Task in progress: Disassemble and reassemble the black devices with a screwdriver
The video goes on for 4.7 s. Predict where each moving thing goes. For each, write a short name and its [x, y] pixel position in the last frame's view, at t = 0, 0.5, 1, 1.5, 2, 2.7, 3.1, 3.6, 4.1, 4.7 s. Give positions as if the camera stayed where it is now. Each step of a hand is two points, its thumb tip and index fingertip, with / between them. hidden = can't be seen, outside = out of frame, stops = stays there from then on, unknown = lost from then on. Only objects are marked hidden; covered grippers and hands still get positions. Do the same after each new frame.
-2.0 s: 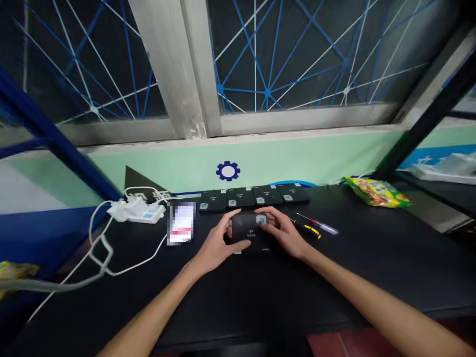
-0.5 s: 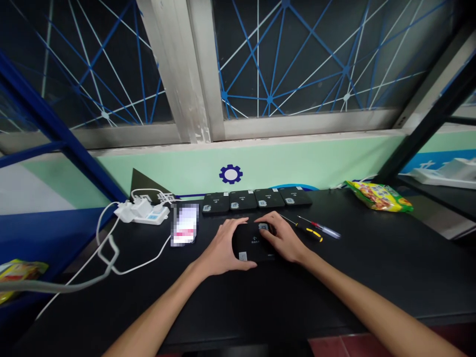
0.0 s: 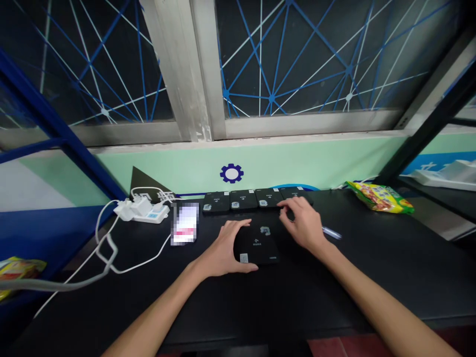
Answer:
black device with label: [257, 245] [257, 244] [258, 245] [254, 235] [253, 238] [252, 245] [254, 249] stops
yellow and black screwdriver: [297, 225] [286, 220] [280, 206] [284, 226] hidden hidden [275, 204] [276, 209] [283, 212] [282, 216]
left hand: [257, 270]/[253, 222] [258, 269]/[252, 220] [254, 248]/[247, 210] [249, 238]/[241, 208] [254, 251]/[250, 220] [255, 264]/[251, 223] [257, 272]/[257, 232] [259, 270]/[258, 229] [259, 271]/[259, 236] [260, 272]/[260, 236]
right hand: [282, 211]/[278, 208] [286, 218]/[289, 220] [280, 210]/[279, 212] [265, 238]/[263, 227] [270, 247]/[255, 231] [282, 209]/[272, 212] [279, 213]/[271, 215] [280, 208]/[280, 210] [282, 207]/[281, 212] [276, 214]/[276, 219]

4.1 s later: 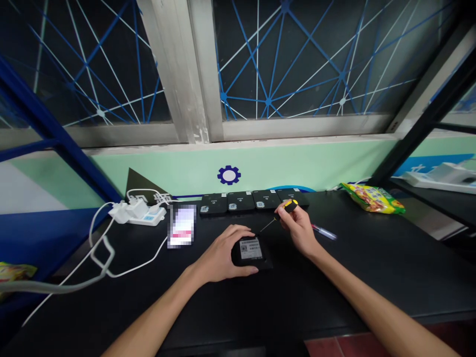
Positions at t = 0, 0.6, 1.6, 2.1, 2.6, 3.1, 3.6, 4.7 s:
yellow and black screwdriver: [281, 213] [280, 217] [262, 211] [261, 211] [262, 214] [264, 212] stops
right hand: [280, 208]/[278, 213] [274, 215]/[274, 220] [264, 200]/[257, 208] [266, 200]/[256, 215] [265, 203]/[254, 211] [267, 201]/[262, 209] [269, 201]/[262, 209] [274, 200]/[261, 214]

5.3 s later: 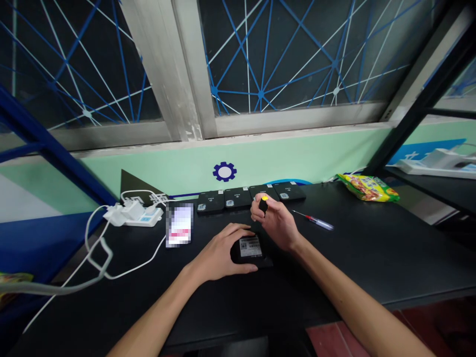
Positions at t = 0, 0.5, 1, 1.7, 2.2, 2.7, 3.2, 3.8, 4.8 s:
left hand: [258, 270]/[258, 237] [258, 271]/[258, 236] [258, 271]/[258, 236] [257, 271]/[258, 236] [257, 270]/[256, 236] [252, 250]/[250, 230] stops

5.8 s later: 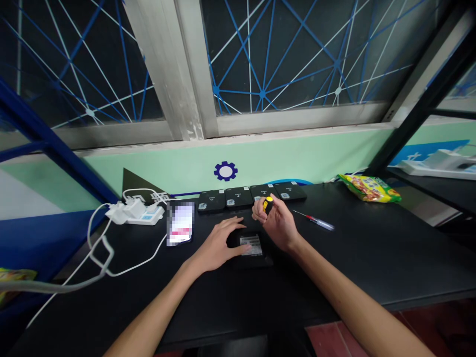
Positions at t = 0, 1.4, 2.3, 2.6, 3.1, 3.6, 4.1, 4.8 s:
left hand: [250, 248]/[248, 229] [250, 245]/[250, 226] [250, 242]/[253, 232] [250, 242]/[253, 233] [249, 241]/[253, 232] [249, 241]/[252, 233] [250, 242]/[252, 233] [217, 218]/[198, 202]

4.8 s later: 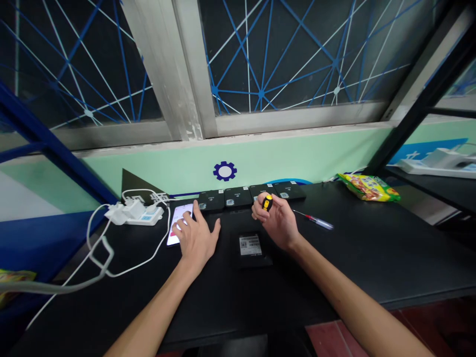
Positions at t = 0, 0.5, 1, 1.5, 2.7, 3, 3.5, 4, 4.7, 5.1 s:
left hand: [216, 218]/[197, 202] [245, 237]/[248, 230] [247, 238]/[250, 231] stops
right hand: [270, 195]/[265, 205] [268, 192]/[261, 213] [282, 184]/[272, 208] [267, 197]/[261, 206] [274, 188]/[266, 215] [268, 197]/[264, 208] [269, 194]/[261, 203] [269, 196]/[262, 204] stops

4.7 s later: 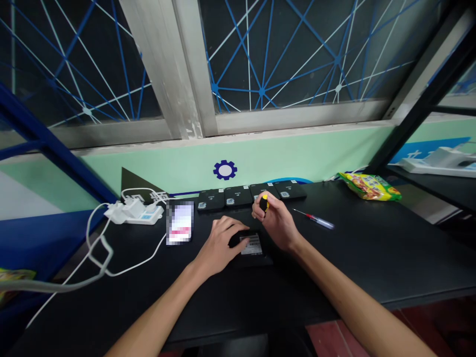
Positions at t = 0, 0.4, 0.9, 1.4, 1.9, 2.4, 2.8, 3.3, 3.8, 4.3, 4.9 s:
yellow and black screwdriver: [263, 205] [263, 205] [272, 204] [271, 206] [272, 206] [271, 206] [271, 205] [271, 205] [270, 207] [275, 206] [273, 217]
tiny screw: hidden hidden hidden [251, 235] hidden hidden hidden hidden hidden [223, 218] [223, 218]
left hand: [248, 238]/[251, 231] [248, 238]/[251, 231] [248, 238]/[252, 231] [252, 238]/[250, 239] [231, 221]/[235, 223] [226, 219]/[232, 217] [224, 220]/[230, 217] [222, 224]/[228, 211] [226, 227]/[231, 217] [252, 242]/[254, 228] [251, 243]/[254, 232]
right hand: [267, 196]/[263, 206] [266, 196]/[261, 206] [277, 190]/[273, 210] [278, 192]/[279, 210] [277, 192]/[278, 210] [275, 193]/[276, 210] [274, 193]/[275, 211] [274, 193]/[275, 211] [272, 194]/[274, 211] [274, 193]/[276, 211] [265, 203]/[273, 227]

